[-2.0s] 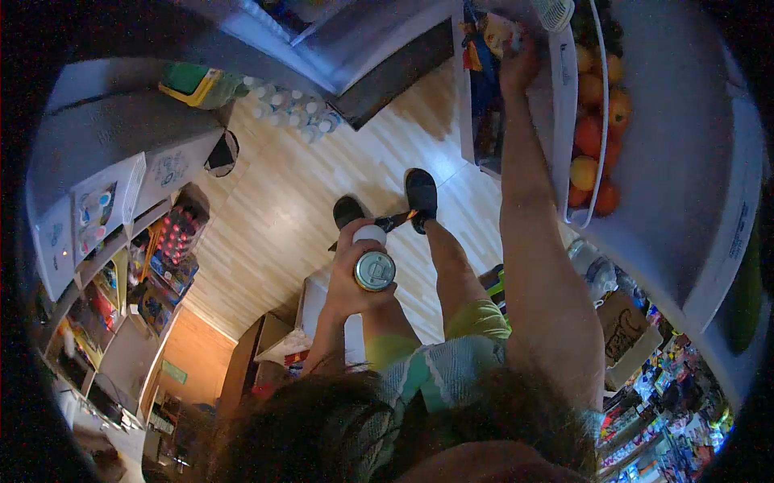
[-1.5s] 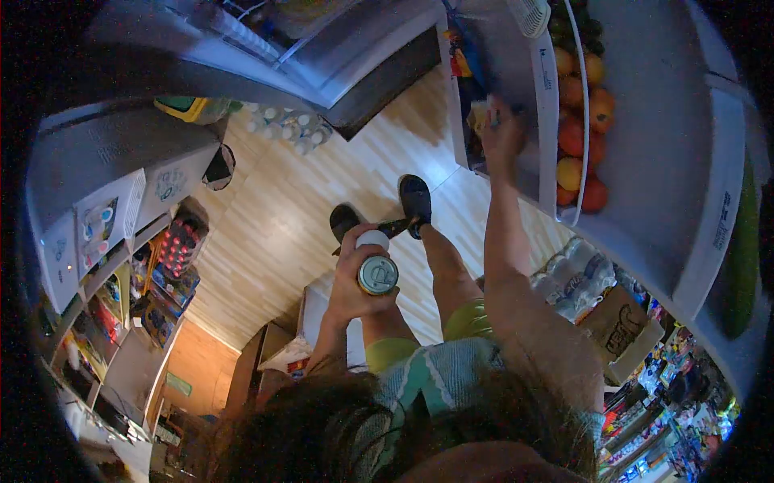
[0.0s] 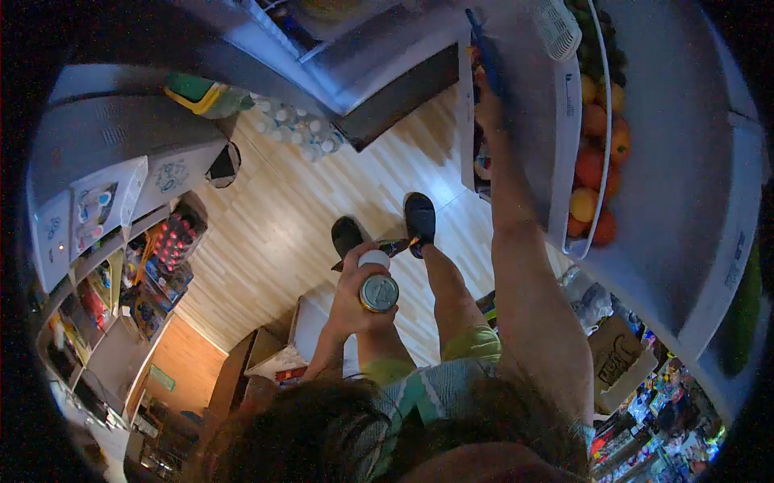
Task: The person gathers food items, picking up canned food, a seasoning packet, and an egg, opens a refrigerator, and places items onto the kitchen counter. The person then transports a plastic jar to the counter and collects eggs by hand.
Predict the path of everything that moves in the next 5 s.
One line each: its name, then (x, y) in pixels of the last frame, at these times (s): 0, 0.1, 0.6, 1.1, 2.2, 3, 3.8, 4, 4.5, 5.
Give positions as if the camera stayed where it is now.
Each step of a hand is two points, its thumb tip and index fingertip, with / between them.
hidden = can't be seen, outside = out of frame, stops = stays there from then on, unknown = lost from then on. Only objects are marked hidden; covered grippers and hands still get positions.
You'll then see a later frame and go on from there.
yellow food can: (379, 293) (377, 292) (378, 282) (370, 281) (376, 288) (380, 285) (357, 472) outside outside outside
white egg: (374, 261) (372, 260) (374, 250) (368, 252) (373, 256) (376, 251) (346, 453) (356, 473) outside outside
Crispy Fry seasoning packet: (393, 246) (392, 246) (395, 236) (386, 238) (392, 245) (397, 240) (423, 439) (439, 457) outside outside
refrigerator door: (665, 199) (665, 199) (665, 199) (665, 199) (665, 199) (665, 199) (665, 199) (665, 199) (722, 132) (719, 121)
blue plastic bag: (490, 60) (487, 48) (492, 64) (498, 84) stops
left hand: (394, 305)/(386, 274) (392, 306)/(384, 274) (392, 297)/(385, 263) (386, 297)/(379, 264) (390, 301)/(384, 269) (396, 301)/(389, 265) (389, 473)/(375, 467) outside/(383, 482) outside outside
right hand: (477, 91)/(483, 76) (499, 78)/(510, 64) (485, 114)/(493, 102) (513, 97)/(523, 92) (504, 150)/(516, 144) (494, 157)/(519, 151) (593, 350)/(599, 323) (616, 411)/(637, 402) (604, 399)/(609, 387) (622, 435)/(630, 431)

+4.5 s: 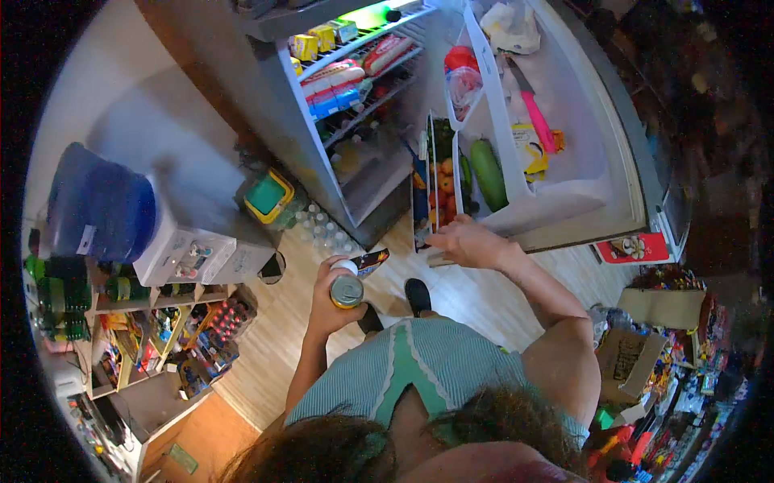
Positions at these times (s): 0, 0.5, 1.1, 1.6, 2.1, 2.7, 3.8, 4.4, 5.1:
yellow food can: (346, 291) (314, 313) (316, 337) (358, 403) (378, 481) (342, 442) (211, 452) (182, 478) (139, 458)
white egg: (345, 268) (311, 289) (306, 313) (335, 405) outside (320, 435) (197, 446) (175, 475) (133, 452)
Crispy Fry seasoning packet: (369, 261) (338, 281) (334, 300) (345, 390) (349, 471) (319, 415) (208, 414) (166, 442) (131, 438)
refrigerator door: (520, 139) (515, 135) (504, 152) (396, 182) (403, 109) (403, 109) hidden hidden hidden
left hand: (363, 306)/(352, 278) (334, 328)/(318, 300) (341, 346)/(310, 318) (385, 398)/(348, 399) (392, 469)/(360, 482) (356, 434)/(329, 433) (218, 447)/(200, 444) (179, 472)/(178, 473) (140, 456)/(134, 451)
right hand: (447, 256)/(437, 244) (440, 248)/(432, 238) (626, 221)/(640, 219) (416, 169)/(414, 141) (304, 352)/(285, 344) (354, 189)/(353, 185) (209, 397)/(204, 392) (163, 441)/(164, 439) (130, 433)/(134, 433)

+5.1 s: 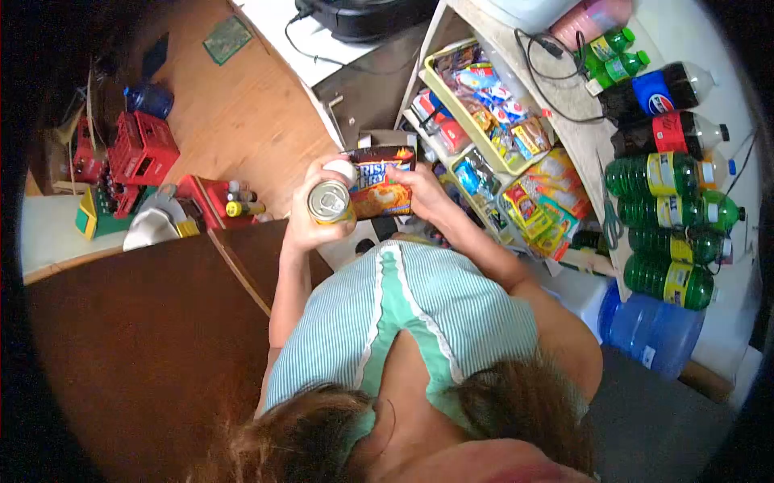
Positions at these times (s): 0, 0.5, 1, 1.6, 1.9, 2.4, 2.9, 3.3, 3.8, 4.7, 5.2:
yellow food can: (329, 203) (357, 143) (371, 123) (387, 137) (390, 143) (394, 137) (378, 135) (372, 138) (372, 144) (313, 117) (159, 90)
white egg: (339, 171) (371, 116) (388, 100) (397, 111) (400, 117) (404, 112) (387, 109) (379, 112) (379, 118) (320, 90) (160, 70)
Crispy Fry seasoning packet: (381, 181) (399, 148) (410, 130) (418, 121) (419, 126) (422, 120) (408, 116) (401, 117) (402, 122) (368, 110) (239, 86)
left hand: (348, 225)/(346, 184) (369, 168)/(374, 133) (378, 147)/(390, 114) (394, 159)/(403, 124) (399, 160)/(405, 131) (401, 155)/(409, 125) (390, 157)/(392, 123) (382, 157)/(387, 123) (384, 163)/(388, 130) (336, 141)/(328, 105) (168, 90)/(165, 77)
right hand: (387, 167)/(376, 162) (401, 145)/(394, 133) (414, 144)/(408, 125) (492, 114)/(496, 101) (526, 103)/(532, 93) (520, 129)/(520, 117) (473, 111)/(463, 90) (479, 93)/(486, 77) (471, 96)/(480, 83) (385, 124)/(362, 90) (227, 80)/(226, 74)

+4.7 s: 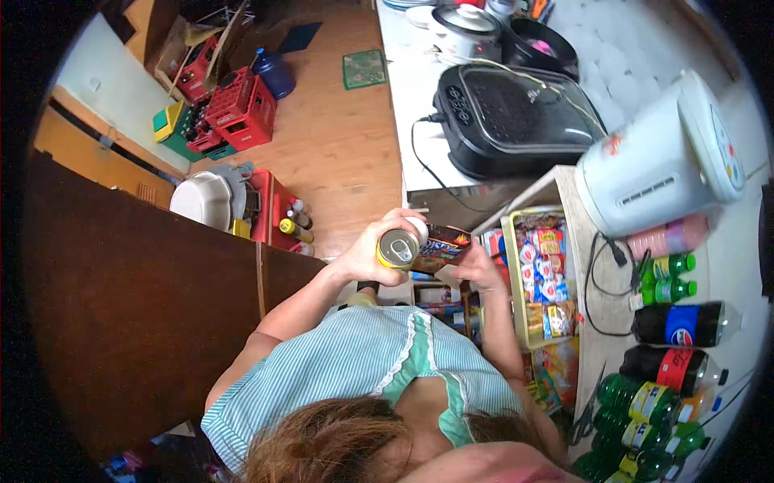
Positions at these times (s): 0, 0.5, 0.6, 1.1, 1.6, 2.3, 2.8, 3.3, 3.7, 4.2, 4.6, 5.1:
yellow food can: (397, 249) (291, 119) (276, 105) (301, 91) (318, 57) (325, 9) outside outside outside outside stops
white egg: (415, 228) (295, 91) (281, 78) (311, 68) (327, 37) hidden hidden hidden hidden outside stops
Crispy Fry seasoning packet: (443, 249) (351, 144) (338, 132) (345, 118) (359, 81) (357, 10) outside outside stops
left hand: (404, 279)/(413, 246) (293, 119)/(296, 100) (277, 104)/(282, 86) (305, 86)/(310, 75) (316, 50)/(325, 43) (328, 2)/outside outside outside outside outside stops
right hand: (449, 272)/(448, 231) (346, 139)/(347, 131) (336, 127)/(339, 119) (344, 109)/(349, 108) (358, 68)/(360, 65) outside outside outside outside stops

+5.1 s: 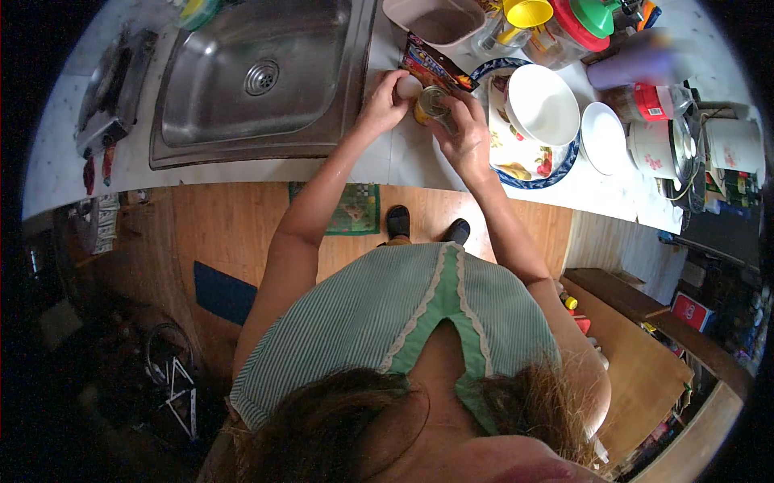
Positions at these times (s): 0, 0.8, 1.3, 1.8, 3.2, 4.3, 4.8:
left hand: (406, 98)/(406, 72) (453, 167)/(465, 162) (527, 267)/(529, 267) (630, 250)/(629, 250) (686, 275)/(685, 277) (688, 300)/(686, 303) (674, 338)/(672, 340)
right hand: (437, 121)/(446, 101) (524, 282)/(521, 275) (570, 340)/(570, 334) (621, 306)/(618, 302) (737, 269)/(737, 264) (726, 308)/(729, 309) (674, 355)/(673, 357)

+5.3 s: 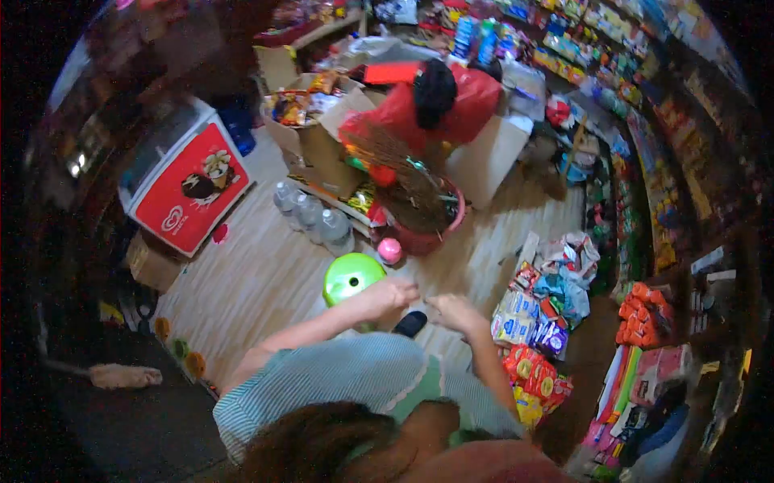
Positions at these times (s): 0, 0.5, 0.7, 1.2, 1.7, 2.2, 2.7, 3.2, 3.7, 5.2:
left hand: (404, 306)/(410, 297) (467, 179)/(472, 176) (478, 165)/(485, 160) (490, 144)/(491, 141) (513, 135)/(512, 130) (530, 119)/(529, 115) (512, 122)/(513, 116) (531, 110)/(524, 89) (548, 94)/(534, 83) (513, 136)/(501, 113)
right hand: (431, 323)/(429, 305) (514, 228)/(512, 217) (520, 200)/(514, 191) (517, 152)/(506, 143) (544, 136)/(536, 128) (546, 130)/(539, 125) (534, 122)/(527, 117) (541, 83)/(537, 70) (547, 85)/(539, 72) (512, 104)/(499, 93)

